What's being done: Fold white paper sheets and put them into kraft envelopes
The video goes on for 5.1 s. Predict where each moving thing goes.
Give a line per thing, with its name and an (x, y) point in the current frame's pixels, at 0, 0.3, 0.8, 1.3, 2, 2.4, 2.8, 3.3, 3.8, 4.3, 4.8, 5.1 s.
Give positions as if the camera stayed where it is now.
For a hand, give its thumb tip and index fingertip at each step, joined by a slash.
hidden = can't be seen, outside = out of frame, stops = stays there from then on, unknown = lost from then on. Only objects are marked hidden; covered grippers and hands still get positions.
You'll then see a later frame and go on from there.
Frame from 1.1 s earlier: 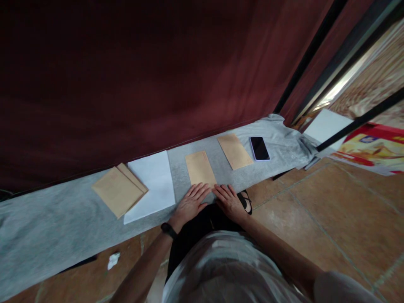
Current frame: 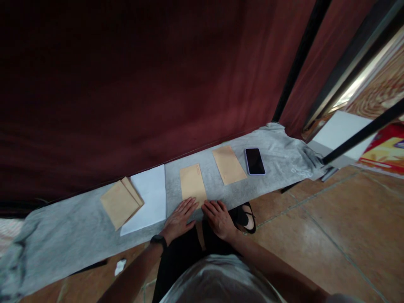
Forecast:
left hand: (192, 219)/(198, 204) (193, 220)/(198, 204) (192, 220)/(196, 202) (193, 220)/(197, 201) (193, 221)/(197, 202) (194, 222)/(197, 202) (195, 214)/(197, 200) (200, 182)/(199, 173) (201, 204)/(204, 192) (204, 224)/(205, 207) stops
right hand: (208, 220)/(202, 208) (209, 219)/(201, 208) (210, 221)/(202, 208) (210, 220)/(203, 208) (212, 219)/(201, 207) (211, 218)/(201, 208) (210, 218)/(201, 208) (210, 217)/(201, 207) (208, 217)/(201, 208) (198, 199)/(195, 191) (198, 193)/(197, 183) (203, 211)/(199, 199)

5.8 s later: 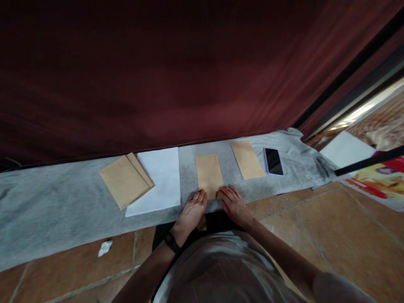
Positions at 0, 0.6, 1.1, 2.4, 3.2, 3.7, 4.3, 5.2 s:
left hand: (200, 204)/(208, 195) (203, 198)/(208, 193) (209, 187)/(206, 183) (223, 216)/(218, 196) (215, 185)/(208, 172) (224, 205)/(221, 187) (216, 197)/(220, 185) unknown
right hand: (224, 202)/(217, 193) (221, 194)/(213, 186) (225, 188)/(224, 186) (221, 207)/(215, 196) (224, 207)/(218, 195) (224, 207)/(219, 195) (224, 195)/(222, 185) (215, 205)/(210, 194)

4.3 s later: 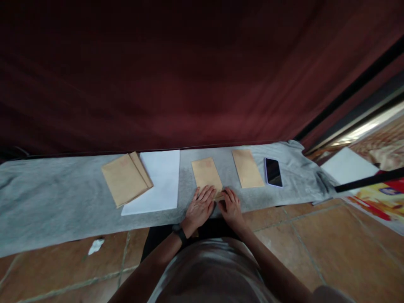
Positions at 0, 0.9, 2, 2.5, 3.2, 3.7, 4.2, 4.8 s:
kraft envelope: (208, 178) (209, 179) (253, 167) (251, 167) stops
right hand: (221, 202)/(221, 192) (212, 212)/(207, 200) (258, 181)/(260, 188) (252, 181)/(253, 186) (253, 189)/(251, 188) (246, 194)/(244, 192) stops

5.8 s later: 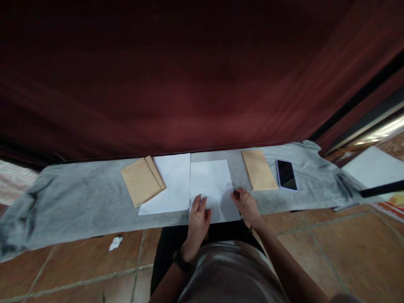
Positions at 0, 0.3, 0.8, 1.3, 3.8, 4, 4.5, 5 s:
white paper sheet: (213, 189) (213, 192) (221, 175) (210, 181) (216, 181) stops
left hand: (205, 209)/(206, 199) (221, 222)/(216, 201) (211, 194)/(211, 184) (207, 196)/(208, 195) (223, 213)/(221, 198) (223, 212)/(221, 198) (227, 180)/(224, 171) (208, 169)/(202, 162)
right hand: (233, 196)/(234, 193) (232, 197)/(233, 198) (240, 173)/(236, 173) (235, 191)/(233, 187) (257, 216)/(256, 218) (261, 213)/(257, 211) (225, 200)/(224, 189) (226, 201)/(224, 189)

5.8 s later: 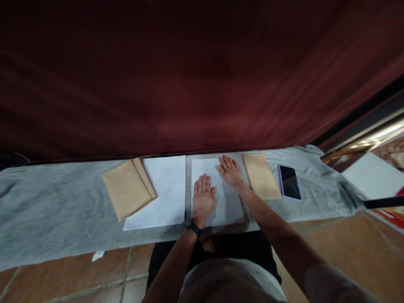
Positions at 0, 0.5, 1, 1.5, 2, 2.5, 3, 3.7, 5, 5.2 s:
left hand: (213, 189)/(209, 176) (212, 190)/(209, 176) (218, 204)/(215, 190) (211, 217)/(204, 201) (215, 223)/(216, 206) (208, 224)/(200, 208) (215, 204)/(212, 189) (216, 196)/(212, 183) (207, 174)/(203, 165) (207, 174)/(203, 165)
right hand: (219, 167)/(220, 159) (215, 203)/(215, 190) (222, 206)/(223, 192) (225, 206)/(228, 192) (219, 219)/(217, 203) (231, 218)/(233, 202) (222, 205)/(221, 191) (222, 195)/(222, 182) (213, 173)/(212, 165) (218, 169)/(220, 160)

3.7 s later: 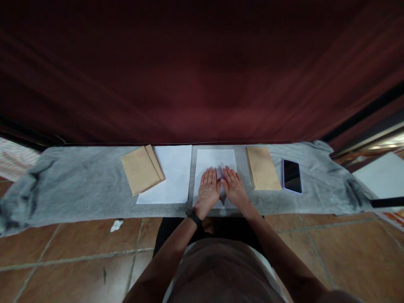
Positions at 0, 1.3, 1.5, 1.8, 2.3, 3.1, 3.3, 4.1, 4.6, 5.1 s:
white paper sheet: (218, 177) (218, 177) (218, 177) (218, 177) (218, 177) (218, 177) (218, 177) (219, 188) (220, 185) (220, 180)
left hand: (217, 183)/(215, 171) (211, 163)/(208, 155) (211, 163)/(208, 155) (212, 164)/(208, 155) (218, 185)/(216, 174) (205, 208)/(215, 197) (204, 210)/(215, 198) (197, 216)/(205, 208) (200, 205)/(201, 206) (199, 192)/(198, 195)
right hand: (223, 182)/(224, 171) (216, 162)/(216, 156) (222, 159)/(224, 152) (221, 176)/(224, 165) (218, 199)/(218, 186) (229, 209)/(227, 195) (229, 212)/(227, 196) (243, 212)/(237, 209) (243, 203)/(238, 201) (240, 189)/(239, 191)

